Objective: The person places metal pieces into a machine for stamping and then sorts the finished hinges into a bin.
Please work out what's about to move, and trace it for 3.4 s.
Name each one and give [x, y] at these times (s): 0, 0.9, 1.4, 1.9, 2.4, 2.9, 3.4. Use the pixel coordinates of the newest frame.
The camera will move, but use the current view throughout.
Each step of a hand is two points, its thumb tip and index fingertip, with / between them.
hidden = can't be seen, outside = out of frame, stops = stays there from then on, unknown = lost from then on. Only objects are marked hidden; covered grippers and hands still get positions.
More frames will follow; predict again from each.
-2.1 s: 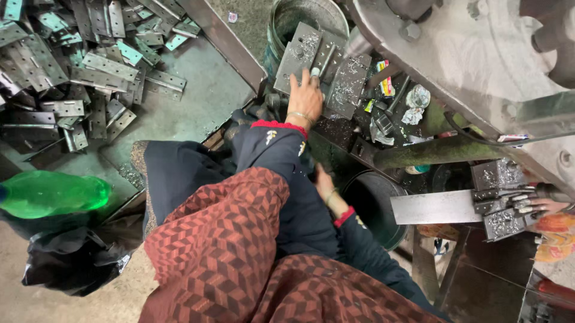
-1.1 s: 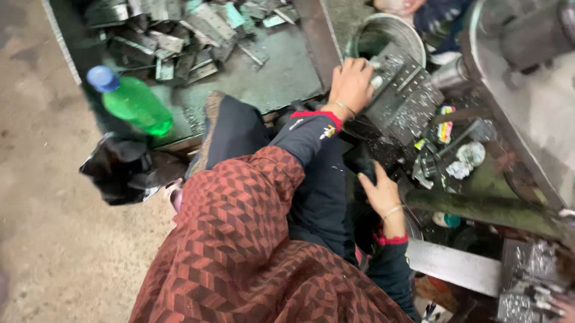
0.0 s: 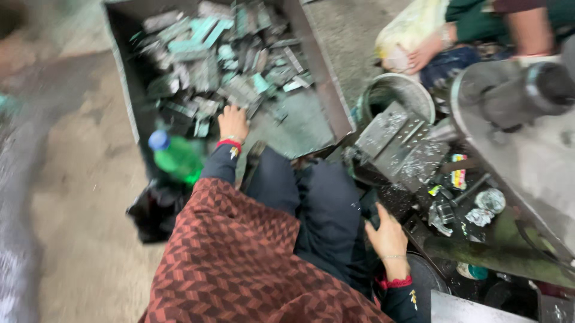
left hand: [246, 122]/[244, 111] [247, 84]/[245, 82] [240, 99]/[239, 98] [265, 135]/[268, 115] [308, 165]/[313, 145] [309, 164]/[307, 151] [324, 168]/[322, 156]
right hand: [367, 222]/[380, 202] [371, 222]/[382, 203] [369, 221]/[381, 203] [369, 220]/[379, 202] [372, 218]/[384, 202] [510, 312]/[529, 306] outside

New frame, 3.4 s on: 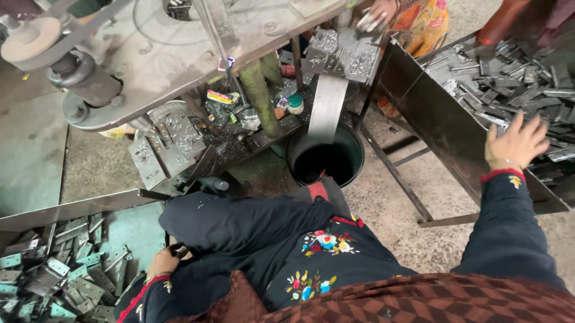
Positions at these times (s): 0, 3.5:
left hand: [187, 245]/[180, 242] [185, 212]/[174, 205]
right hand: [492, 126]/[518, 110] [487, 147]/[505, 145]

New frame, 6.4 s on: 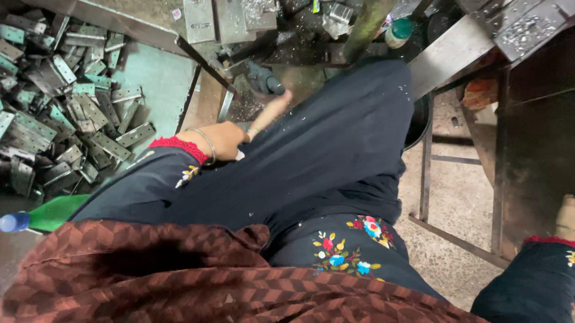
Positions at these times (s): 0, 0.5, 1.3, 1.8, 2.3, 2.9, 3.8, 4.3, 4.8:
bent two-pronged metal rod: hidden hidden hidden hidden hidden [302, 114] [79, 191] [70, 229] [106, 178]
left hand: [239, 158]/[249, 142] [221, 113]/[225, 97] [217, 135]/[215, 125] [238, 163]/[243, 154] [228, 112]/[227, 102] [138, 132]/[112, 126] [50, 249]/[34, 267] [50, 262]/[43, 266] [51, 258]/[45, 261]

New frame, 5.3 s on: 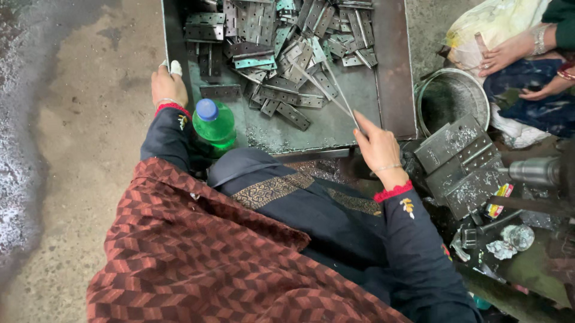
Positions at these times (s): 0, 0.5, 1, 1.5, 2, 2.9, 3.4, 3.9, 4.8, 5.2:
bent two-pronged metal rod: [334, 92] outside [289, 13] [334, 89] [254, 72] [318, 110] [336, 118] [314, 113] [333, 104] [346, 120]
left hand: [175, 69]/[166, 65] [172, 73]/[166, 69] [170, 52]/[167, 55] [177, 60]/[171, 60] [180, 66]/[172, 65] [182, 64]/[174, 65] [183, 62]/[177, 62] [184, 64]/[177, 64] stops
right hand: [353, 133]/[353, 112] [284, 37]/[281, 7] [301, 63]/[304, 40] [343, 137]/[348, 116] [291, 119]/[283, 91] [339, 147]/[341, 132] [351, 158]/[355, 145] [334, 154]/[336, 135] [350, 137]/[353, 124] [361, 156]/[365, 147]

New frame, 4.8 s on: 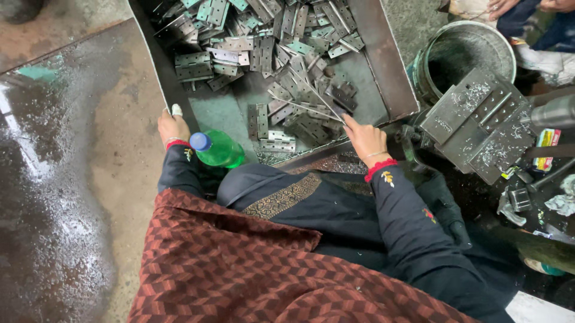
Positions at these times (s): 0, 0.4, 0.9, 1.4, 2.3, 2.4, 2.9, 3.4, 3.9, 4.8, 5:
bent two-pronged metal rod: [319, 102] [335, 115] [350, 54] [344, 14] [331, 59] [314, 40] [312, 54] [340, 75] [302, 47] [316, 41] [319, 65]
right hand: [345, 129]/[344, 116] [360, 146]/[362, 135] [362, 93]/[367, 77] [347, 51]/[348, 46] [341, 104]/[345, 91] [327, 84]/[330, 71] [323, 94]/[326, 88] [353, 122]/[357, 107] [312, 96]/[312, 75] [324, 79]/[327, 64] [325, 109]/[327, 95]

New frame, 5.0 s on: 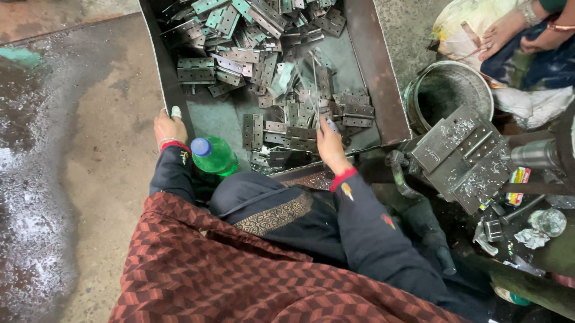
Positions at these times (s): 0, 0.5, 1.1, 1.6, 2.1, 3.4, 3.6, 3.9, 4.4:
bent two-pronged metal rod: [317, 88] [306, 95] [303, 132] [269, 116] [300, 119] [313, 138] [306, 131] [314, 129] [319, 148]
right hand: [319, 130]/[322, 117] [318, 136]/[321, 120] [319, 169]/[319, 153] [292, 146]/[287, 132] [324, 146]/[322, 134] [321, 171]/[320, 164] [319, 163]/[318, 154] [328, 164]/[328, 154] [330, 187]/[332, 176]

